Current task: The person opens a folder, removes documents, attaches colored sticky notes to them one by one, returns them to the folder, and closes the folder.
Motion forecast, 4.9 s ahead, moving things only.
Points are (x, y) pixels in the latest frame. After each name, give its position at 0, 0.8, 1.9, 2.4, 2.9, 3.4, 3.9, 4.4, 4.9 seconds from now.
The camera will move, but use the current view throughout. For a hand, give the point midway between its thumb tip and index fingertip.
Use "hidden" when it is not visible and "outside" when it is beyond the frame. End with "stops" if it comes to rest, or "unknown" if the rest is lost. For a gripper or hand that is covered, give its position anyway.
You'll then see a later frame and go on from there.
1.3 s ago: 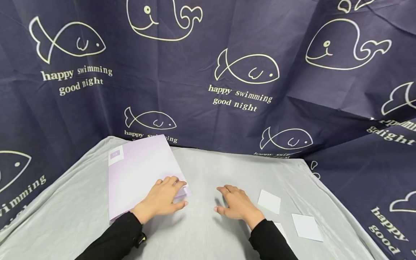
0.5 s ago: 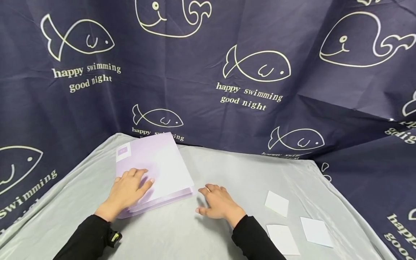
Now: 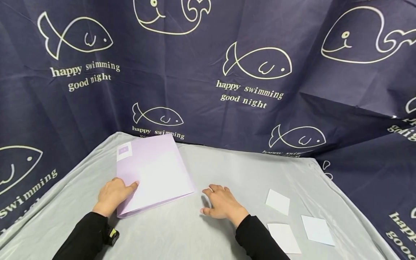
lavender clip folder: (153, 175) (153, 175) (151, 172) (163, 174) (193, 185) (211, 194) (210, 200) stops
left hand: (124, 190) (124, 186) (119, 178) (130, 178) (159, 183) (179, 192) (178, 197) (179, 197) (187, 195)
right hand: (200, 204) (202, 202) (210, 197) (228, 189) (249, 190) (258, 203) (252, 207) stops

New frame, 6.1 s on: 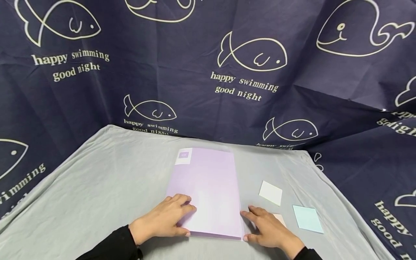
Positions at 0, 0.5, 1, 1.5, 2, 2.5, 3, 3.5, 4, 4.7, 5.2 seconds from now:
lavender clip folder: (204, 192) (204, 192) (204, 192) (204, 190) (203, 188) (200, 188) (195, 187) (187, 187) (174, 185) (165, 185) (165, 185)
left hand: (190, 226) (189, 225) (189, 225) (185, 223) (176, 221) (168, 217) (159, 215) (145, 211) (123, 209) (114, 202) (134, 208)

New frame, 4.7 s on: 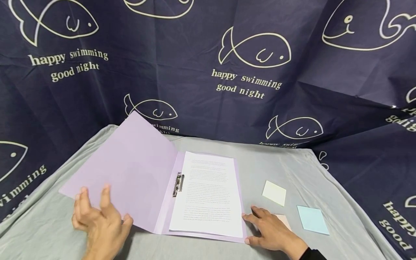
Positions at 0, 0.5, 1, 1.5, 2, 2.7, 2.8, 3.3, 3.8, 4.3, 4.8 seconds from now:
left hand: (113, 205) (134, 210) (134, 214) (134, 216) (135, 219) (149, 214) (155, 211) (168, 215) (168, 215) (169, 217) (166, 218)

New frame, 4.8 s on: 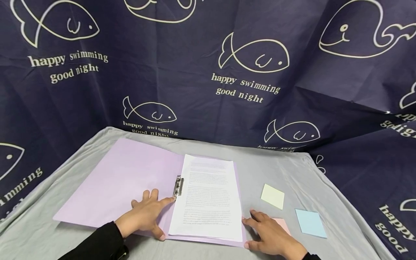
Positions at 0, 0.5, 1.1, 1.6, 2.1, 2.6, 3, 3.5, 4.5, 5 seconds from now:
left hand: (165, 222) (165, 222) (166, 221) (166, 217) (164, 211) (165, 223) (165, 226) stops
right hand: (242, 236) (242, 236) (242, 236) (242, 235) (242, 236) (242, 236) (244, 220) (241, 216) (237, 216) (236, 218)

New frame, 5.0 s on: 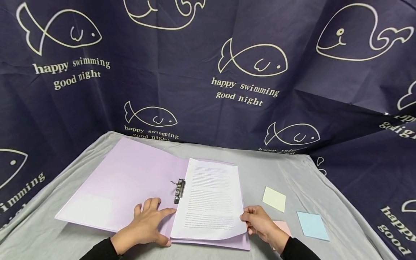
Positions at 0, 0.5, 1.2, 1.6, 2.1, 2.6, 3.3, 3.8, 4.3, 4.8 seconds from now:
lavender clip folder: (165, 193) (165, 192) (167, 185) (168, 182) stops
stack of printed white pages: (212, 199) (213, 191) (222, 190) (220, 195) (215, 209) stops
pink sticky note pad: (281, 229) (281, 229) (281, 229) (281, 229) (281, 229) (281, 229) (281, 229) (281, 229) (278, 240) (276, 236)
left hand: (169, 231) (169, 231) (169, 222) (169, 217) (168, 217) (165, 216) (166, 216) (167, 232) (162, 245) (161, 244)
right hand: (238, 221) (238, 212) (248, 212) (246, 219) (243, 228) (245, 224) (250, 221) (265, 241) (272, 241) (272, 241)

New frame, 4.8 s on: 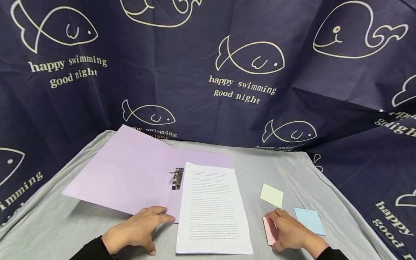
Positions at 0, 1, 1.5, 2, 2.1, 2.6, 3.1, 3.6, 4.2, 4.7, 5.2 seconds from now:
pink sticky note pad: (272, 230) (235, 201) (223, 213) (221, 210) (220, 209) (220, 204) (218, 206) (216, 211) (219, 218) (217, 217) (214, 216)
left hand: (160, 241) (196, 208) (212, 209) (213, 213) (212, 213) (211, 213) (212, 214) (210, 217) (209, 218) (208, 221) (209, 216)
right hand: (270, 237) (235, 204) (218, 214) (216, 216) (216, 216) (219, 223) (218, 225) (220, 219) (218, 215) (219, 209) (217, 213)

